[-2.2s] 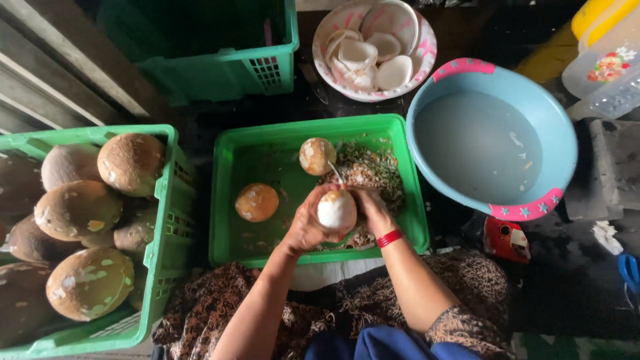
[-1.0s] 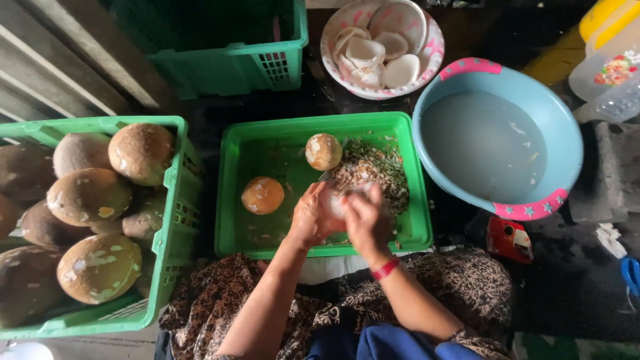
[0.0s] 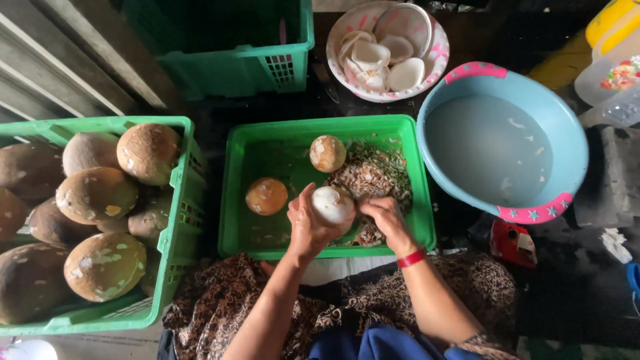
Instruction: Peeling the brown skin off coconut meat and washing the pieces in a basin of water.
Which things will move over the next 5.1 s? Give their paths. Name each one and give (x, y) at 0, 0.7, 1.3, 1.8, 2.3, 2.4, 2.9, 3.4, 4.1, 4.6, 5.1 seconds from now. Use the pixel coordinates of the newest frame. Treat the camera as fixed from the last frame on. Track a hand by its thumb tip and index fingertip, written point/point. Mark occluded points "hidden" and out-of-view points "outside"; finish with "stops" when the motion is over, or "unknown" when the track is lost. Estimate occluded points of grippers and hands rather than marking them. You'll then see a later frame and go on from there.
white peeled coconut: (332, 207) (329, 207) (335, 207) (326, 195) (339, 204) (340, 204) (336, 197) (332, 203) (334, 202) stops
metal peeler: (318, 192) (318, 202) (351, 180) (296, 192) (354, 172) (359, 172) (321, 197) (357, 173) (343, 197) (352, 173) (345, 171)
left hand: (345, 232)/(313, 184) (347, 217)/(328, 184) (346, 233)/(326, 171) (352, 217)/(329, 183) (348, 225)/(339, 177) (351, 232)/(339, 178) (345, 208)/(333, 178) (352, 221)/(319, 181) (346, 220)/(329, 179) (349, 224)/(332, 182) (347, 226)/(337, 181)
right hand: (355, 205)/(359, 216) (326, 212)/(329, 215) (352, 187)/(350, 198) (316, 202)/(314, 197) (355, 183)/(346, 187) (361, 186)/(355, 190) (330, 208)/(327, 200) (364, 186)/(351, 182) (338, 199)/(335, 210) (355, 186)/(344, 187) (343, 180)/(342, 184)

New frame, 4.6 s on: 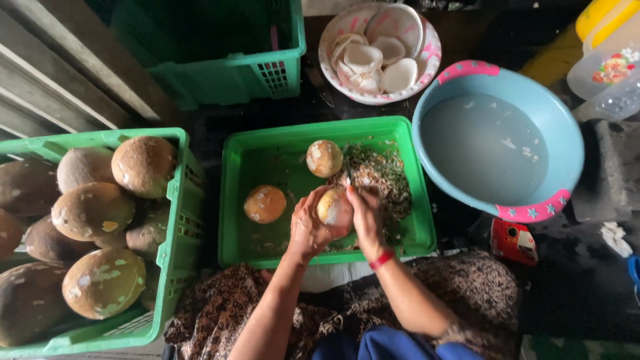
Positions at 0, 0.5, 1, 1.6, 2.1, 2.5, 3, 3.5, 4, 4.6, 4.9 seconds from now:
metal peeler: (349, 177) (342, 176) (327, 181) (347, 175) (352, 190) (348, 191) (307, 204) (352, 181) (337, 182) (329, 176) (349, 183)
left hand: (348, 229)/(330, 186) (346, 230)/(334, 186) (342, 232)/(331, 188) (339, 238)/(341, 189) (341, 247)/(334, 195) (342, 245)/(336, 196) (342, 234)/(330, 194) (335, 244)/(343, 199) (349, 238)/(332, 190) (355, 241)/(333, 187) (349, 236)/(322, 190)
right hand: (353, 190)/(342, 191) (341, 184)/(339, 189) (330, 194)/(332, 194) (349, 186)/(347, 194) (352, 197)/(345, 209) (351, 200)/(351, 213) (323, 217)/(327, 213) (357, 191)/(349, 202) (344, 196)/(348, 201) (334, 186)/(343, 194) (349, 194)/(342, 203)

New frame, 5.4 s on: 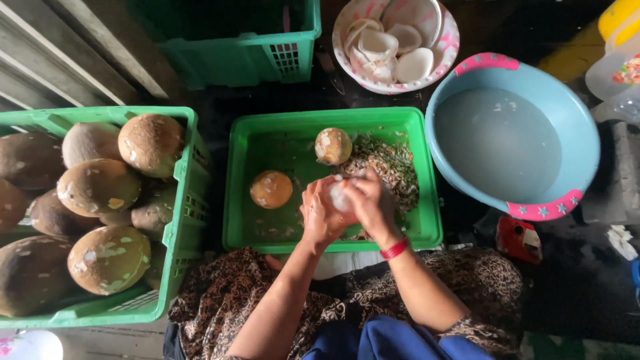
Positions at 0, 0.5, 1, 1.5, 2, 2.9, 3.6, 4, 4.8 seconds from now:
white peeled coconut: (341, 198) (334, 202) (337, 200) (341, 205) (341, 202) (350, 207) (345, 205) (348, 211) (351, 206)
metal peeler: (337, 172) (355, 171) (339, 184) (350, 167) (368, 175) (369, 176) (360, 167) (375, 170) (359, 170)
left hand: (357, 217)/(337, 181) (349, 221)/(328, 180) (337, 202)/(324, 167) (352, 229)/(342, 182) (358, 224)/(330, 184) (358, 233)/(343, 184) (352, 233)/(340, 179) (356, 240)/(337, 189) (356, 231)/(346, 183)
right hand: (341, 185)/(344, 189) (355, 186)/(351, 181) (341, 196)/(345, 201) (352, 180)/(344, 187) (366, 180)/(365, 186) (362, 190)/(354, 198) (354, 171)/(352, 178) (375, 176)/(367, 180) (358, 176)/(356, 185)

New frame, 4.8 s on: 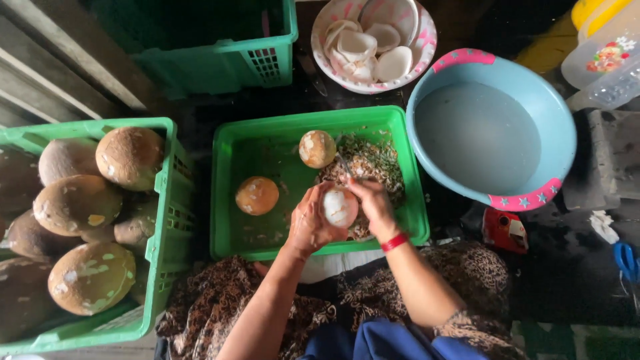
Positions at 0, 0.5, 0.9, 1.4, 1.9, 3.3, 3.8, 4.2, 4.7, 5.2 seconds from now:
metal peeler: (345, 170) (327, 178) (345, 177) (343, 171) (307, 181) (350, 167) (339, 181) (340, 177) (345, 169) (363, 165)
left hand: (345, 231)/(333, 184) (343, 230)/(335, 186) (342, 224)/(334, 178) (351, 228)/(335, 182) (345, 220)/(328, 191) (346, 230)/(333, 185) (345, 225)/(335, 181) (342, 227)/(331, 184) (342, 216)/(315, 179) (353, 243)/(333, 185)
right hand: (344, 177)/(343, 186) (336, 190)/(339, 195) (347, 189)/(345, 202) (347, 180)/(345, 186) (317, 193)/(323, 196) (348, 180)/(340, 185) (343, 184)/(338, 195) (342, 184)/(342, 197) (347, 178)/(348, 187) (361, 177)/(352, 174)

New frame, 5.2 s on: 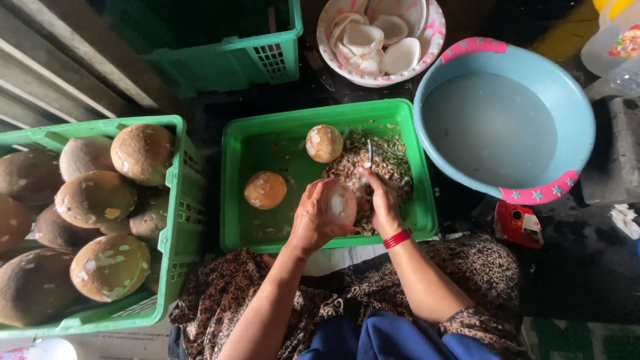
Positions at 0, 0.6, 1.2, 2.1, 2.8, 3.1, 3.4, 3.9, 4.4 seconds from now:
white peeled coconut: (338, 206) (334, 199) (338, 200) (338, 199) (341, 206) (343, 207) (335, 202) (331, 196) (346, 190)
metal peeler: (369, 158) (327, 179) (357, 165) (341, 178) (354, 164) (357, 179) (358, 169) stops
left hand: (358, 236)/(338, 179) (350, 217)/(331, 178) (349, 229)/(327, 179) (350, 219)/(336, 179) (352, 221)/(343, 193) (349, 205)/(346, 184) (292, 195)/(293, 183) (315, 199)/(308, 182) (330, 187)/(327, 161)
right hand: (366, 170)/(358, 168) (327, 187)/(330, 190) (352, 175)/(346, 178) (345, 183)/(340, 188) (360, 172)/(356, 185) (388, 173)/(375, 168) (377, 187)/(376, 189) (351, 193)/(342, 173) (377, 194)/(380, 192)

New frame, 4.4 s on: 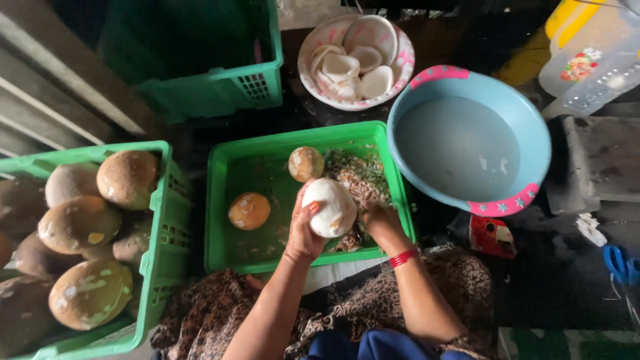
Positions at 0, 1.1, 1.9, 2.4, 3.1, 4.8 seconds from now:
white peeled coconut: (329, 207) (425, 149) (419, 145) (422, 140) (425, 136) (419, 176)
left hand: (313, 204)/(310, 180) (438, 136)/(437, 133) (415, 127)/(419, 117) (428, 136)/(422, 120) (432, 124)/(429, 118) (431, 145)/(425, 141)
right hand: (361, 211)/(364, 209) (425, 137)/(425, 136) (436, 153)/(429, 157) (435, 145)/(435, 145) (441, 129)/(439, 128) (422, 185)/(422, 157)

